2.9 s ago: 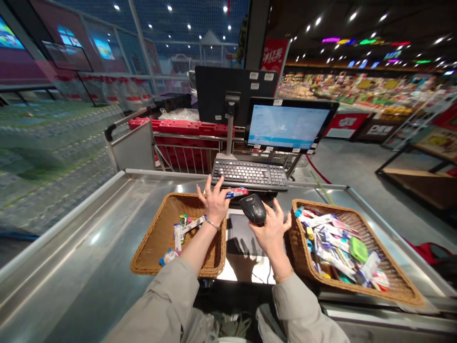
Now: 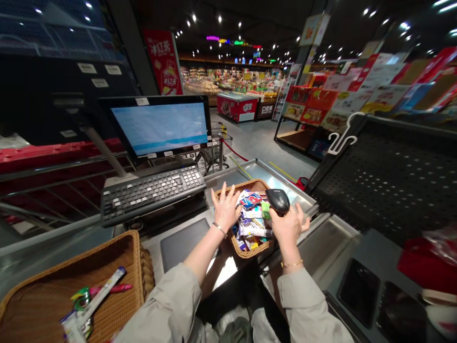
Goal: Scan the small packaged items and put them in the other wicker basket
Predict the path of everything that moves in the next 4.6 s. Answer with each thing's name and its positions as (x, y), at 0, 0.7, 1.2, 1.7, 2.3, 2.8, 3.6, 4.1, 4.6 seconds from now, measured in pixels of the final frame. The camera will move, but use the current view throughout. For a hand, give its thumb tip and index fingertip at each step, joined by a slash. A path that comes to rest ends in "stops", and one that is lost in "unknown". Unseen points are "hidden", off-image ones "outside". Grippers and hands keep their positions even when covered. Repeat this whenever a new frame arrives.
black handheld barcode scanner: (278, 201) (213, 211) (173, 232) (160, 242) (161, 243) (164, 241) (167, 240) stops
long pink candy tube with green tip: outside outside outside outside outside outside (112, 316) (113, 319) (109, 301)
left hand: (242, 205)/(242, 193) (171, 237)/(169, 224) (106, 286)/(105, 269) (82, 335)/(90, 313) outside/(104, 341) outside/(103, 339) (109, 326)/(107, 314) (107, 325)/(102, 319) (97, 308)/(101, 301)
right hand: (271, 207)/(276, 206) (210, 220)/(215, 217) (171, 244)/(177, 238) (158, 256)/(165, 248) (157, 257)/(165, 249) (161, 254)/(168, 247) (165, 254)/(171, 246) (168, 252)/(174, 244) (167, 250)/(173, 243)

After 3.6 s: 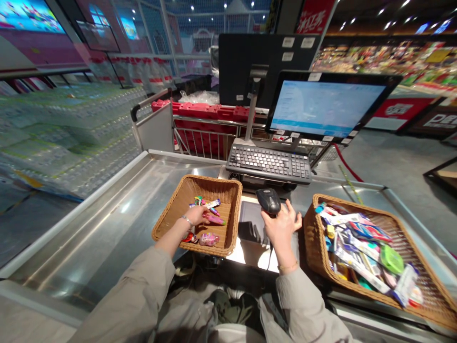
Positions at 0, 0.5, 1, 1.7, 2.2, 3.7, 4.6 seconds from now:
black handheld barcode scanner: (268, 201) (272, 201) (271, 201) (275, 200) (266, 203) (302, 207) hidden
long pink candy tube with green tip: (213, 219) (213, 221) (218, 210) (232, 194) (237, 186) (272, 183) (346, 211)
left hand: (208, 223)/(208, 216) (207, 221)/(206, 216) (209, 209)/(211, 207) (227, 199)/(225, 189) (230, 190)/(232, 182) (264, 187)/(266, 178) (328, 209)/(338, 204)
right hand: (265, 209)/(268, 208) (268, 210)/(270, 208) (268, 208)/(270, 207) (271, 207)/(275, 204) (265, 212)/(266, 209) (298, 216)/(302, 210) unknown

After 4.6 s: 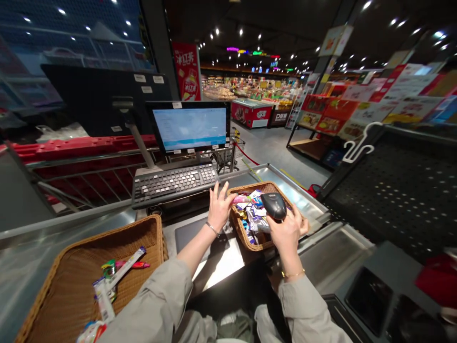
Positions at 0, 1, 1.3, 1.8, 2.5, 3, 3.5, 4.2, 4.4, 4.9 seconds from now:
black handheld barcode scanner: hidden (284, 209) (257, 203) (213, 208) (183, 221) (187, 222) (190, 220) (188, 221) (189, 221) (184, 223)
long pink candy tube with green tip: (241, 199) (266, 241) stops
short pink patterned candy pack: (137, 312) (137, 312) (137, 312) (137, 312) (137, 312) (143, 309) (141, 300) (138, 289) (136, 273) (130, 234)
left hand: (233, 203)/(236, 196) (252, 216)/(250, 199) (227, 215)/(222, 197) (170, 232)/(161, 216) (128, 283)/(122, 265) (150, 300)/(152, 294) unknown

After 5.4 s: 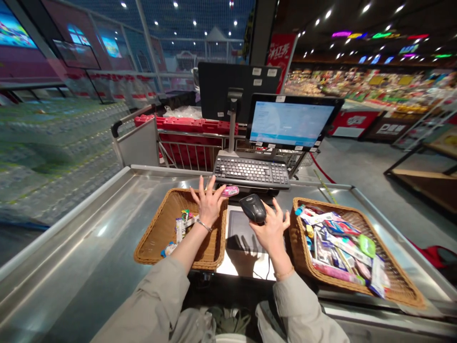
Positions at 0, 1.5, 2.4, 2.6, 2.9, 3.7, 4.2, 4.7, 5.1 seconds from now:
black handheld barcode scanner: (253, 209) (265, 213) (313, 219) (331, 224) (362, 237) (397, 260) (383, 248) (317, 216) (272, 206)
short pink patterned candy pack: (230, 191) (248, 189) (286, 194) (298, 198) (316, 208) (321, 253) stops
left hand: (224, 197)/(225, 187) (242, 193)/(243, 183) (279, 198)/(283, 187) (291, 202)/(295, 192) (307, 211)/(312, 201) (332, 247)/(331, 230) (318, 230)/(318, 213) (271, 211)/(269, 197) (234, 210)/(231, 198)
right hand: (253, 218)/(254, 212) (267, 224)/(266, 217) (307, 227)/(314, 218) (324, 230)/(332, 225) (351, 240)/(365, 239) (380, 261)/(398, 263) (366, 248)/(380, 250) (308, 221)/(314, 221) (268, 213)/(271, 212)

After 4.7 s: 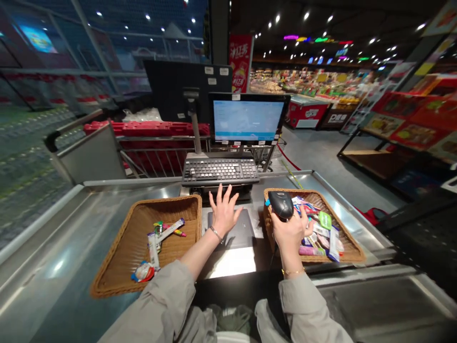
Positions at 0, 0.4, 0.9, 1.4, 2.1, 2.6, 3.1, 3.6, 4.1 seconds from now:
black handheld barcode scanner: (281, 205) (242, 203) (221, 205) (218, 207) (221, 207) (221, 206) (217, 209) (226, 210) (234, 212)
egg-shaped candy with blue tab: (144, 272) (144, 272) (144, 272) (144, 272) (158, 250) (166, 237) (188, 212) (191, 222) (193, 223)
left hand: (241, 208)/(238, 195) (206, 214)/(202, 202) (162, 227)/(159, 216) (153, 249)/(150, 241) (157, 283)/(152, 268) (171, 252)/(169, 229) (182, 218)/(180, 209) (186, 229)/(185, 214) (194, 226)/(195, 221)
right hand: (273, 211)/(279, 210) (238, 211)/(242, 210) (217, 215)/(222, 212) (214, 216)/(219, 212) (217, 215)/(222, 212) (218, 214)/(222, 212) (217, 219)/(218, 212) (226, 219)/(227, 214) (233, 221)/(235, 215)

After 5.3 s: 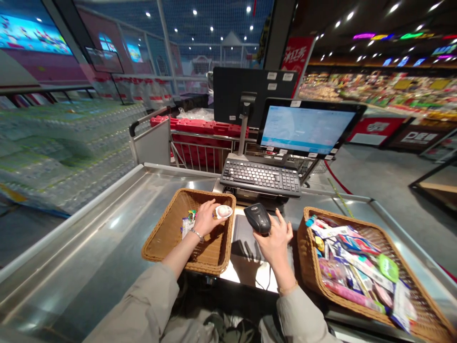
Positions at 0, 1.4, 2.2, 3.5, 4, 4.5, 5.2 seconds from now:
black handheld barcode scanner: (258, 218) (256, 221) (262, 223) (263, 227) (263, 226) (254, 218) (251, 221)
egg-shaped candy with blue tab: (224, 212) (239, 202) hidden (241, 199) (240, 197) (238, 193) (235, 192)
left hand: (225, 218)/(220, 207) (234, 208)/(236, 193) unknown
right hand: (256, 229)/(257, 221) (261, 232)/(257, 225) (267, 234)/(263, 228) (269, 240)/(265, 235) (270, 239)/(267, 232) (258, 231)/(256, 224) (253, 231)/(253, 225)

